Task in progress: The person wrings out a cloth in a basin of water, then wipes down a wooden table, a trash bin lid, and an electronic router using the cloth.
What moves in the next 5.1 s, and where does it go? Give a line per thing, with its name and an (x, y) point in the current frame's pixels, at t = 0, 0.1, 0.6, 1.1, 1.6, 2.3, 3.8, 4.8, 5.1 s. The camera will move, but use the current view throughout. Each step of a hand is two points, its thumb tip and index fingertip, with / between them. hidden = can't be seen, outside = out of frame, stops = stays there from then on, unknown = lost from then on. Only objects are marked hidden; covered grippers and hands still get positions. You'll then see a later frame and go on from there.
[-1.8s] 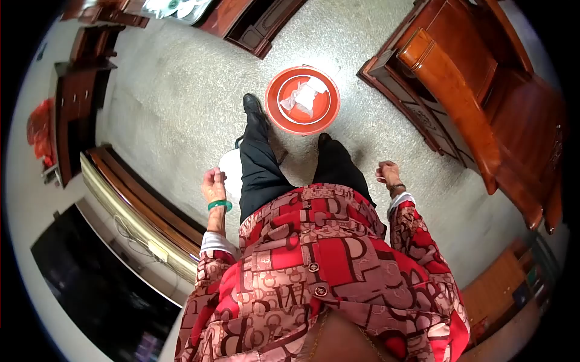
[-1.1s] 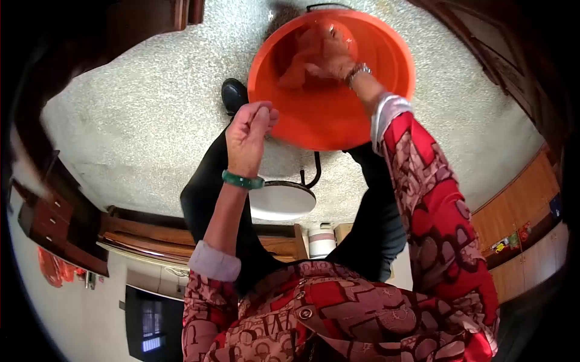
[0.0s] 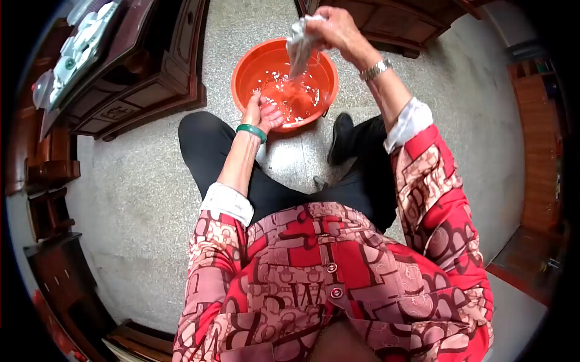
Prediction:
white cloth: (301, 43) (289, 48) (282, 51) (288, 79) (283, 75) (282, 80) (283, 84) (278, 74) (289, 49)
left hand: (257, 89)/(266, 99) (249, 88)/(258, 97) (271, 47)/(285, 47) (273, 74)/(283, 76) (278, 71)/(284, 71) (274, 74)/(280, 74) (267, 76)/(275, 79) (263, 67)/(284, 70) (281, 44)/(290, 41)
right hand: (306, 24)/(311, 27) (297, 24)/(303, 28) (278, 42)/(285, 48) (288, 87)/(293, 77) (287, 63)/(293, 68) (290, 68)/(294, 68) (296, 83)/(298, 82) (281, 68)/(279, 63) (295, 32)/(294, 33)

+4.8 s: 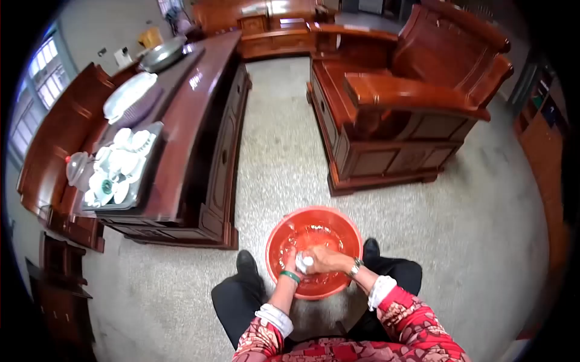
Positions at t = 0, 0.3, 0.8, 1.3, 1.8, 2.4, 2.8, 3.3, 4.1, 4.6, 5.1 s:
white cloth: (304, 262) (314, 250) (317, 263) (312, 260) (316, 267) (317, 270) (316, 263) (316, 255) (315, 268) (313, 257) (310, 243)
left hand: (292, 246)/(310, 248) (308, 242)/(316, 238) (327, 271)/(317, 256) (305, 252)/(323, 250) (326, 273)/(314, 260) (318, 261)/(327, 262) (325, 263)/(321, 258) (321, 252)/(330, 255) (323, 257)/(322, 249) (319, 253)/(323, 249) (315, 242)/(320, 233)
right hand: (307, 270)/(306, 262) (321, 237)/(320, 233) (306, 251)/(307, 248) (322, 225)/(311, 236) (309, 248)/(306, 243) (304, 246)/(301, 240) (307, 234)/(308, 236) (309, 232)/(306, 227) (307, 240)/(308, 233) (312, 235)/(314, 231) (323, 229)/(319, 224)

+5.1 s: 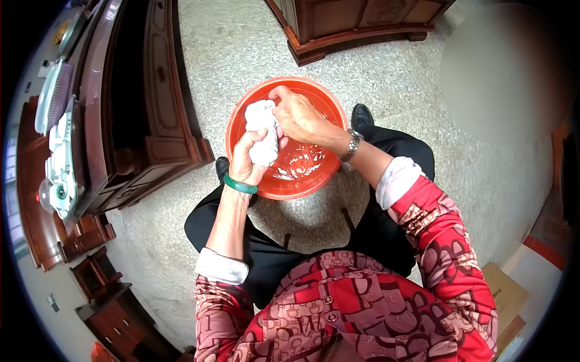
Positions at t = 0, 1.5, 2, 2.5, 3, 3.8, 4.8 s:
white cloth: (262, 132) (271, 135) (263, 135) (264, 130) (250, 135) (268, 129) (256, 134)
left hand: (263, 130)/(272, 114) (296, 148)/(286, 130) (261, 136)/(283, 132) (285, 138)/(280, 128) (244, 131)/(272, 132) (268, 129)/(291, 138) (254, 127)/(284, 139)
right hand: (275, 107)/(269, 102) (252, 108)/(250, 99) (239, 111)/(237, 98) (242, 104)/(241, 93) (229, 115)/(220, 97) (258, 59)/(232, 90) (244, 83)/(214, 106)

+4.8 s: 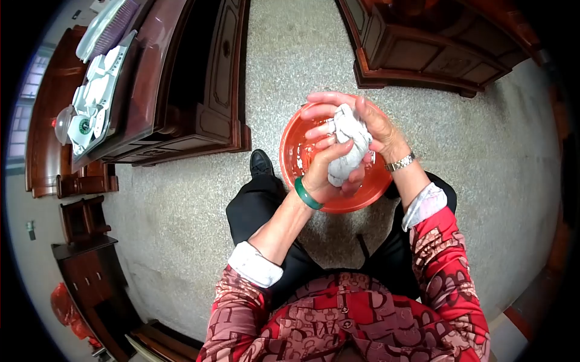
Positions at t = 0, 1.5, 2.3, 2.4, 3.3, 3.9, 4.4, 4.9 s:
white cloth: (349, 145) (356, 145) (359, 141) (355, 140) (354, 134) (356, 146) (339, 142) (365, 141)
left hand: (347, 137)/(367, 158) (355, 142)/(370, 156) (358, 155)/(374, 164) (351, 147)/(375, 161) (363, 151)/(368, 151) (345, 144)/(368, 153) (352, 150)/(348, 146) (363, 151)/(374, 163)
right hand: (365, 97)/(313, 102) (357, 101)/(324, 88) (370, 79)/(327, 85) (380, 85)/(316, 87) (362, 81)/(334, 84) (351, 98)/(324, 83) (328, 107)/(328, 105) (384, 74)/(333, 83)

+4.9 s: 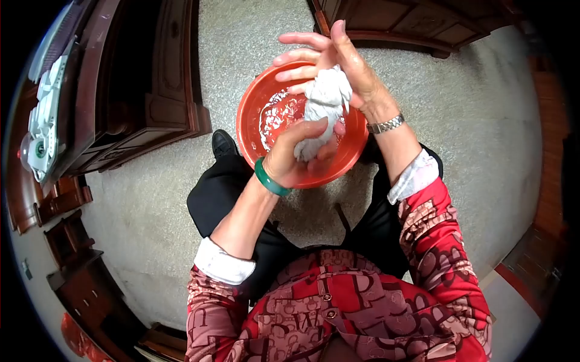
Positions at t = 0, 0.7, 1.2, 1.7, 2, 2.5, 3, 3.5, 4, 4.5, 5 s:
white cloth: (324, 107) (312, 110) (291, 124) (271, 139) (259, 148) (206, 225) (163, 254) (182, 345) outside outside (332, 318)
white round stool with black legs: (343, 218) (343, 218) hidden hidden hidden hidden hidden hidden hidden hidden (347, 297)
left hand: (323, 119)/(339, 131) (331, 126)/(327, 125) (320, 117)/(314, 114) (324, 145)/(285, 110) (320, 179)/(308, 151) (184, 247)/(213, 203) (161, 329)/(158, 316) outside (364, 306)/(370, 300) (379, 301)/(384, 294) (405, 287)/(411, 279)
right hand: (342, 25)/(281, 44) (288, 66)/(286, 75) (282, 81)/(292, 81) (308, 105)/(290, 109) (299, 120)/(276, 122) (202, 232)/(172, 184) (155, 250)/(146, 255) (170, 349)/(170, 347) outside outside (335, 319)/(338, 316)

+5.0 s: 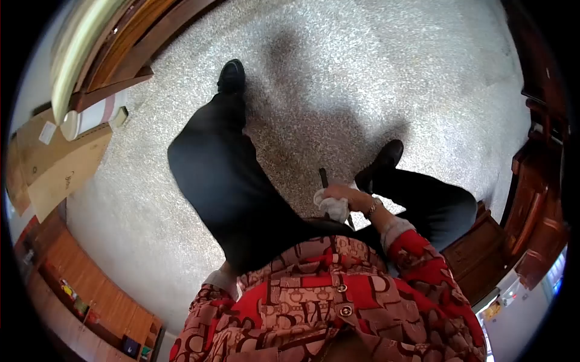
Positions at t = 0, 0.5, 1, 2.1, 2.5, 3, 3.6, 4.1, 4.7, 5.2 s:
white cloth: (333, 205) (314, 161) (272, 96) (78, 17) hidden hidden hidden hidden hidden hidden
white round stool with black legs: (324, 221) (315, 205) hidden (23, 135) (23, 135) (23, 135) (271, 132) (244, 143) hidden hidden
left hand: (248, 234)/(248, 240) (231, 225)/(233, 233) (194, 161)/(196, 169) (46, 95)/(48, 96) (46, 95)/(47, 98) (47, 94)/(49, 98) (193, 173)/(198, 177) (173, 172)/(179, 176) (72, 186)/(75, 184) unknown
right hand: (328, 207)/(321, 202) (304, 152)/(301, 159) (266, 109)/(263, 89) unknown

